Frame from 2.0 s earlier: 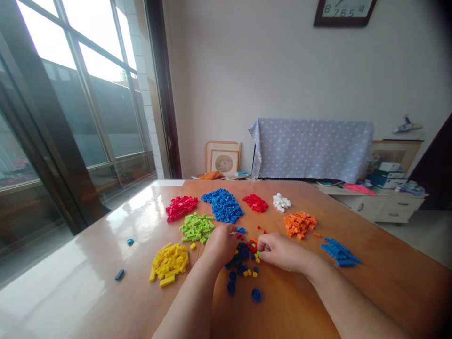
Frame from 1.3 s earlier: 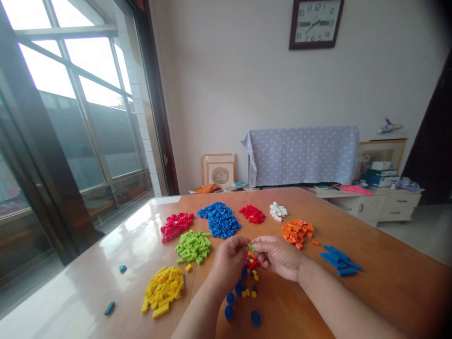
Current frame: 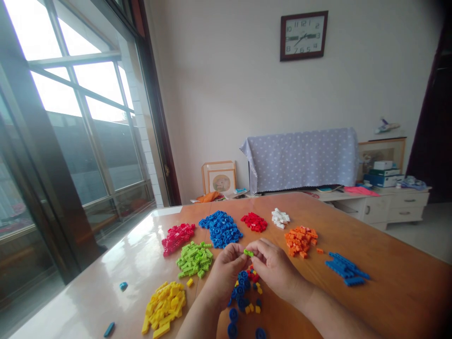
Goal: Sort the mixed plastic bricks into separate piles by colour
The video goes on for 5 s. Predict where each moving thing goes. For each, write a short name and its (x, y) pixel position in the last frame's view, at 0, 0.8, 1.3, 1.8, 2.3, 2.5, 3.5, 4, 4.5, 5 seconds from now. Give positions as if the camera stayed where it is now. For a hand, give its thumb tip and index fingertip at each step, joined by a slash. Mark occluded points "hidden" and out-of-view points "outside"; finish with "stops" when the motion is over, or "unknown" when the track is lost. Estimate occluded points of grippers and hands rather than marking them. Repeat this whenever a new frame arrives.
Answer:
left hand: (250, 255)/(247, 256) (249, 255)/(246, 258) (246, 255)/(241, 255) (203, 255)/(204, 254) (213, 250)/(213, 247) (243, 256)/(243, 258) (244, 259)/(241, 247) (249, 257)/(246, 254) (216, 251)/(213, 250) (198, 248)/(194, 245)
right hand: (255, 259)/(248, 256) (255, 257)/(248, 252) (254, 255)/(251, 249) (257, 254)/(254, 248) (256, 256)/(252, 251) (253, 261)/(252, 260) (255, 257)/(254, 254) (252, 258)/(252, 256) (252, 261)/(250, 254) (254, 257)/(252, 253)

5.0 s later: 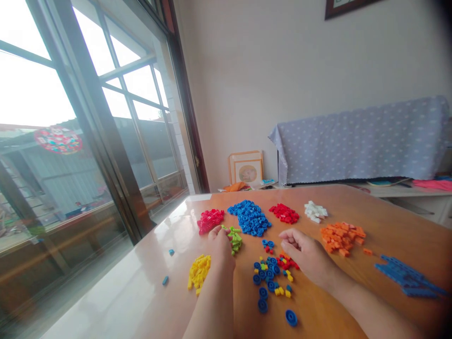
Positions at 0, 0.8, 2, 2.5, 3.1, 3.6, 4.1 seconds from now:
left hand: (229, 229)/(225, 226) (255, 250)/(259, 247) (254, 253)/(258, 255) (250, 250)/(254, 251) (237, 232)/(238, 229) (229, 225)/(232, 228) (217, 224)/(219, 225)
right hand: (284, 243)/(281, 240) (302, 241)/(296, 242) (287, 271)/(284, 268) (266, 241)/(268, 240) (264, 228)/(264, 225) (269, 249)/(266, 248) (273, 268)/(271, 268)

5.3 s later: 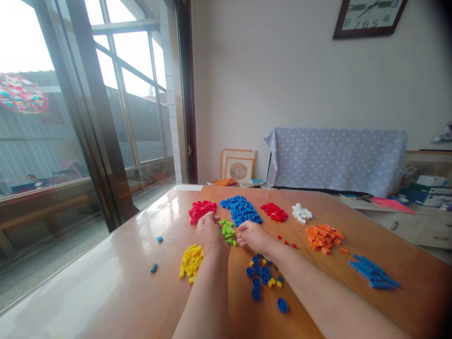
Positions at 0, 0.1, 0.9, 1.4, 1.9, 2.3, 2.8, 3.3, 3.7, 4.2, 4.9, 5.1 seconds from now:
bunch of small blue bricks: (259, 238) (259, 238) (259, 238) (263, 238) (261, 238) (253, 230) (252, 230) hidden hidden hidden hidden hidden
left hand: (213, 214)/(214, 216) (215, 213)/(215, 215) (259, 237)/(260, 229) (259, 240)/(261, 229) unknown
right hand: (240, 237)/(240, 231) (246, 232)/(246, 226) (287, 241)/(277, 226) (284, 247)/(271, 235) (278, 241)/(267, 230) (270, 235)/(262, 222) (264, 237)/(253, 227) (285, 240)/(276, 231) (298, 258)/(290, 251) (293, 260)/(289, 255) (295, 255)/(288, 251) (294, 253)/(289, 247)

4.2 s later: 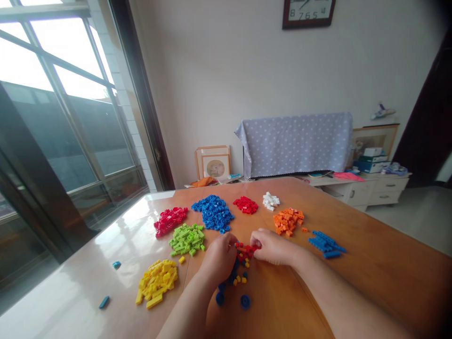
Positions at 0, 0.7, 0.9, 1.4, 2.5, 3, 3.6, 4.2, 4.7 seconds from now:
small red brick: hidden hidden hidden (242, 241) (247, 223) (252, 210) hidden hidden hidden
left hand: (232, 250)/(237, 247) (234, 246)/(240, 241) (236, 245)/(240, 240) (243, 247)/(246, 239) (228, 237)/(227, 232) (218, 232)/(219, 230) (217, 229)/(217, 228) (211, 226)/(221, 226) (222, 233)/(224, 227)
right hand: (259, 254)/(255, 249) (259, 248)/(254, 245) (257, 247)/(253, 242) (244, 243)/(242, 239) (248, 223)/(248, 225) (252, 204)/(256, 202) (253, 211)/(255, 209) (235, 231)/(232, 231) (230, 239)/(225, 239)

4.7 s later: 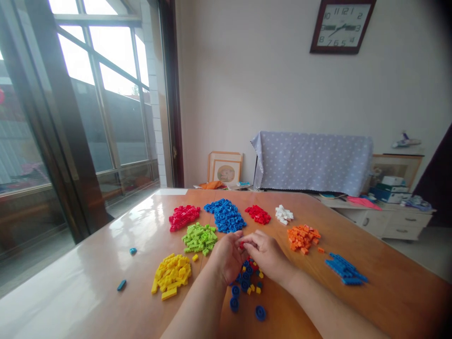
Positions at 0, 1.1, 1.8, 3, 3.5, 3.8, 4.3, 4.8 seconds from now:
small red brick: (241, 245) hidden hidden (246, 232) (259, 219) hidden hidden hidden
left hand: (241, 237)/(242, 232) (244, 242)/(241, 232) (241, 241)/(236, 228) (246, 231)/(248, 234) (236, 227)/(235, 225) (232, 225)/(231, 228) stops
right hand: (249, 245)/(242, 244) (246, 247)/(242, 251) (243, 246)/(239, 249) (250, 234)/(246, 239) (261, 220)/(261, 221) (268, 214)/(271, 212) (268, 212)/(269, 211) (262, 234)/(260, 232)

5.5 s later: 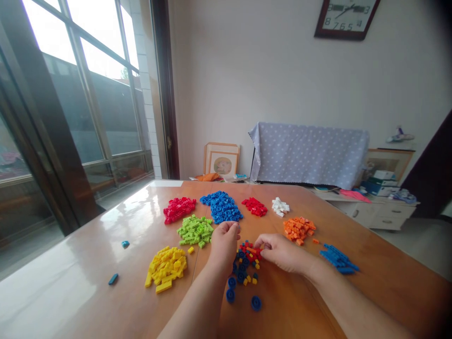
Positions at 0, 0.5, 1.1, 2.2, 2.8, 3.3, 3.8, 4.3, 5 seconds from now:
small orange brick: (254, 250) (254, 250) hidden (302, 223) hidden hidden hidden hidden hidden
small red brick: hidden hidden hidden hidden hidden hidden (251, 247) (263, 237) (263, 206)
right hand: (263, 255)/(257, 253) (263, 251)/(259, 250) (261, 255)/(256, 253) (299, 228)/(297, 222) (270, 242)/(265, 242) (261, 263)/(256, 263) (257, 255)/(258, 258) (265, 232)/(264, 238) (262, 204)/(265, 205)

